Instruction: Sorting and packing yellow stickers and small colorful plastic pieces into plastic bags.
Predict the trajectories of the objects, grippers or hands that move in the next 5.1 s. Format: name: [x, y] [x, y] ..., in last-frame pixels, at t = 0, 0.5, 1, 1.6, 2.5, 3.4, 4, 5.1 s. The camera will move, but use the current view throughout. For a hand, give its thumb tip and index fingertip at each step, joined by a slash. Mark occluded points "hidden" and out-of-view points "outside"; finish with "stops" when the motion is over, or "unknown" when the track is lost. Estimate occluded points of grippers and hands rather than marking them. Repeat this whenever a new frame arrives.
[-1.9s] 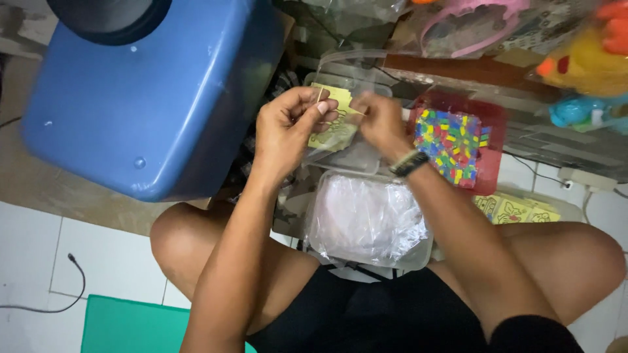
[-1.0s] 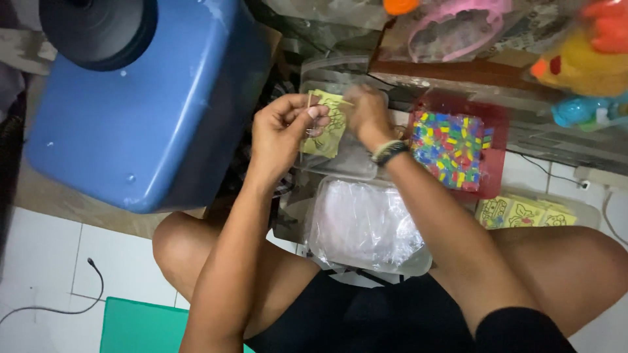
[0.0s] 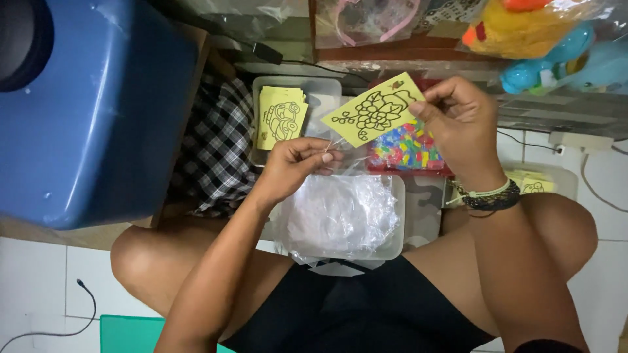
yellow flower picture card: [378, 110] [375, 118] [367, 125] [348, 142] [323, 159] [320, 159] [333, 167] [332, 163]
clear plastic bag: [343, 157] [337, 162] [344, 165] [343, 164] [325, 148] [322, 148] [337, 159] [335, 154]
strip of colorful pieces: hidden hidden hidden hidden hidden [422, 103] [370, 131] [331, 178]
wooden toothpick: [328, 148] [326, 153] [329, 155] [323, 145] [315, 131] [312, 130] [330, 145] [323, 141]
left hand: [330, 156]/[335, 145] [328, 157]/[335, 147] [331, 161]/[337, 152] [329, 159]/[332, 148] [311, 142]/[312, 127] [310, 143]/[311, 130] [325, 156]/[330, 144] [324, 151]/[326, 137]
right hand: [406, 105]/[422, 101] [403, 103]/[411, 94] [396, 109]/[400, 100] [367, 124]/[370, 116] [408, 130]/[411, 121] [431, 104]/[425, 83] [366, 125]/[361, 118] [358, 146]/[353, 136]

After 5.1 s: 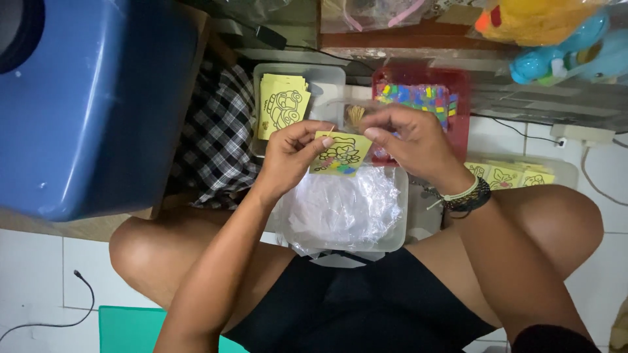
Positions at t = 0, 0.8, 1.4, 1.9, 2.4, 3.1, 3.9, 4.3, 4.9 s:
yellow flower picture card: [341, 153] [352, 156] [337, 147] [335, 147] [344, 145] [426, 113] [482, 226] [466, 223] hidden
clear plastic bag: [343, 143] [354, 145] [337, 145] [335, 147] [344, 145] [426, 113] [482, 226] [466, 223] hidden
strip of colorful pieces: [339, 168] [347, 173] [332, 162] [333, 162] [347, 166] [431, 140] hidden hidden hidden
left hand: [332, 140]/[335, 125] [340, 154]/[344, 126] [327, 138]/[335, 121] [323, 136]/[321, 132] [325, 137]/[323, 134] [341, 162]/[343, 151] [313, 195]/[324, 169] [305, 195]/[317, 171] [331, 203]/[342, 187]
right hand: [368, 135]/[363, 125] [375, 117]/[373, 124] [364, 139]/[360, 122] [359, 133]/[361, 124] [362, 134]/[365, 122] [460, 108]/[469, 100] [496, 231]/[497, 230] [483, 229]/[480, 228] outside

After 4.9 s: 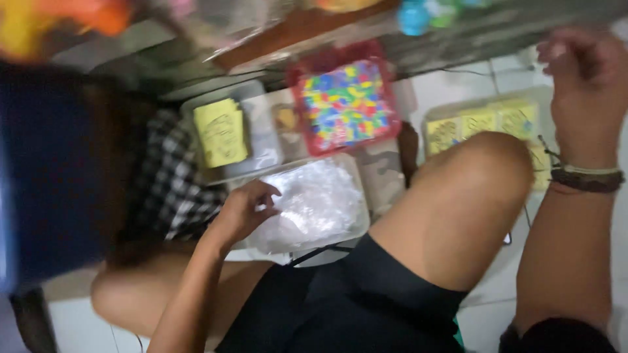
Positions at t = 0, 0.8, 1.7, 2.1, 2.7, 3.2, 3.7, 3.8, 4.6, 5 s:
yellow car picture card: [223, 135] [223, 135] [223, 135] [223, 135] [223, 135] [223, 135] [223, 135] [223, 135] [216, 149] [247, 87]
clear plastic bag: hidden [221, 139] [235, 173] [233, 167] [233, 158] [239, 165] [244, 172] [220, 154] [119, 140] [186, 161]
left hand: [274, 213]/[277, 196] [205, 178]/[190, 151] [229, 171]/[228, 157] [232, 175]/[230, 164] [251, 184]/[206, 148] [228, 176]/[229, 157] [231, 179]/[231, 158] [198, 165]/[196, 147] [131, 158]/[124, 140] [183, 176]/[182, 153]
right hand: [556, 54]/[564, 37] [256, 132]/[260, 122] [228, 165]/[234, 164] [228, 154]/[225, 125] [238, 144]/[252, 159] [242, 166]/[231, 141] [255, 165]/[250, 155] [248, 140]/[242, 123] [224, 134]/[223, 126] [286, 76]/[282, 64]

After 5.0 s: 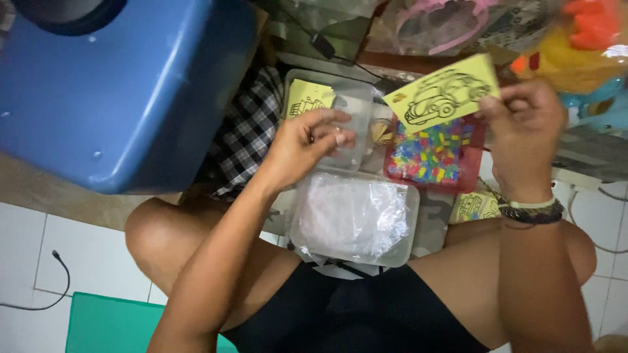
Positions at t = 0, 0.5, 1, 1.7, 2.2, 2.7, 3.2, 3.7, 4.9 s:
yellow car picture card: [444, 94] [475, 109] [433, 137] [405, 170] [385, 150] [383, 149] [394, 159] [401, 165] [382, 137]
clear plastic bag: [351, 127] [393, 160] [387, 163] [384, 161] [370, 134] [369, 132] [382, 149] [385, 157] [368, 121]
strip of colorful pieces: hidden hidden hidden hidden hidden hidden [451, 133] [419, 151] [377, 123]
left hand: [342, 140]/[347, 118] [383, 167]/[391, 149] [380, 164]/[383, 154] [381, 167]/[385, 144] [361, 146]/[360, 139] [361, 144]/[358, 137] [370, 160]/[371, 151] [371, 169]/[379, 157] [358, 136]/[360, 127]
right hand: [487, 106]/[503, 97] [467, 113]/[482, 112] [438, 134]/[444, 118] [407, 159]/[405, 151] [442, 148]/[441, 139] [435, 145]/[430, 139] [456, 138]/[458, 129] [420, 147]/[416, 145] [402, 140]/[402, 142]

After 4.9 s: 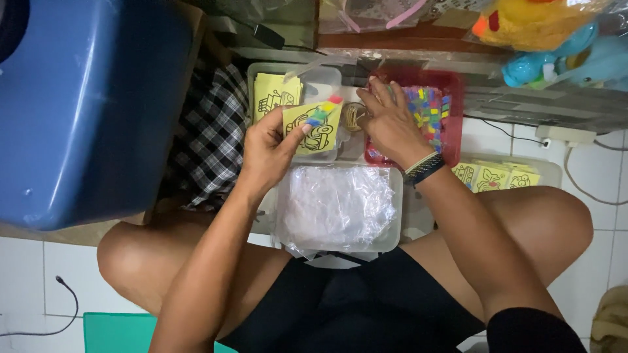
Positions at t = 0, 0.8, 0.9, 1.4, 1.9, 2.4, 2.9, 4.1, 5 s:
yellow car picture card: [312, 127] [314, 130] [314, 129] [315, 130] [330, 144] [340, 154] [340, 150] [344, 150] [330, 145]
clear plastic bag: [314, 111] [316, 113] [316, 113] [317, 114] [335, 132] [344, 144] [344, 138] [348, 131] [330, 143]
strip of colorful pieces: [323, 112] [323, 115] [323, 115] [324, 116] [342, 133] [351, 145] [350, 139] [355, 165] [342, 156]
wooden toothpick: hidden hidden hidden [358, 108] [396, 100] [366, 131] hidden hidden hidden
left hand: [306, 127]/[306, 118] [307, 130]/[308, 120] [308, 130]/[308, 119] [308, 131]/[308, 120] [325, 145]/[324, 144] [332, 156]/[337, 144] [332, 150]/[336, 137] [329, 140]/[324, 101] [314, 132]/[312, 127]
right hand: [364, 124]/[365, 126] [360, 114]/[363, 116] [360, 111]/[363, 114] [362, 107]/[365, 110] [415, 91]/[421, 91] [368, 122]/[373, 122] [364, 125]/[385, 69] [367, 113]/[368, 112] [360, 130]/[358, 121]

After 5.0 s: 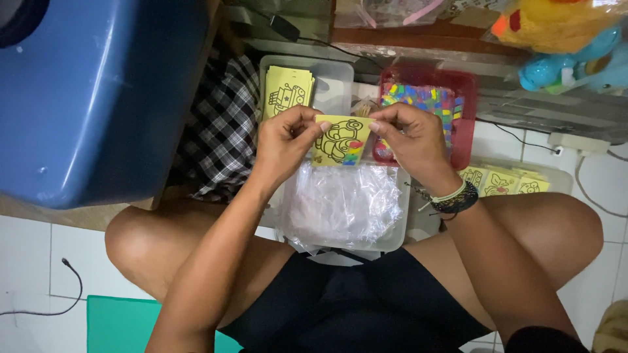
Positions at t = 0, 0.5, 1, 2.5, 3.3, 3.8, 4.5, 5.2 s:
yellow car picture card: [341, 141] [348, 141] [345, 133] [539, 218] [494, 223] hidden hidden hidden
clear plastic bag: [341, 139] [348, 141] [345, 133] [539, 218] [494, 223] hidden hidden hidden
strip of colorful pieces: [352, 153] [362, 154] [360, 147] [541, 229] hidden hidden hidden hidden
left hand: [325, 127]/[324, 121] [330, 140]/[329, 131] [326, 129]/[319, 128] [310, 190]/[326, 168] [307, 195]/[309, 182] [344, 167]/[348, 165] [337, 150]/[340, 137] [329, 156]/[331, 143]
right hand: [372, 127]/[370, 118] [379, 117]/[377, 114] [371, 123]/[376, 115] [555, 228]/[554, 226] [511, 221]/[516, 218] [522, 138]/[514, 104] [357, 137]/[361, 118] [355, 149]/[371, 101]

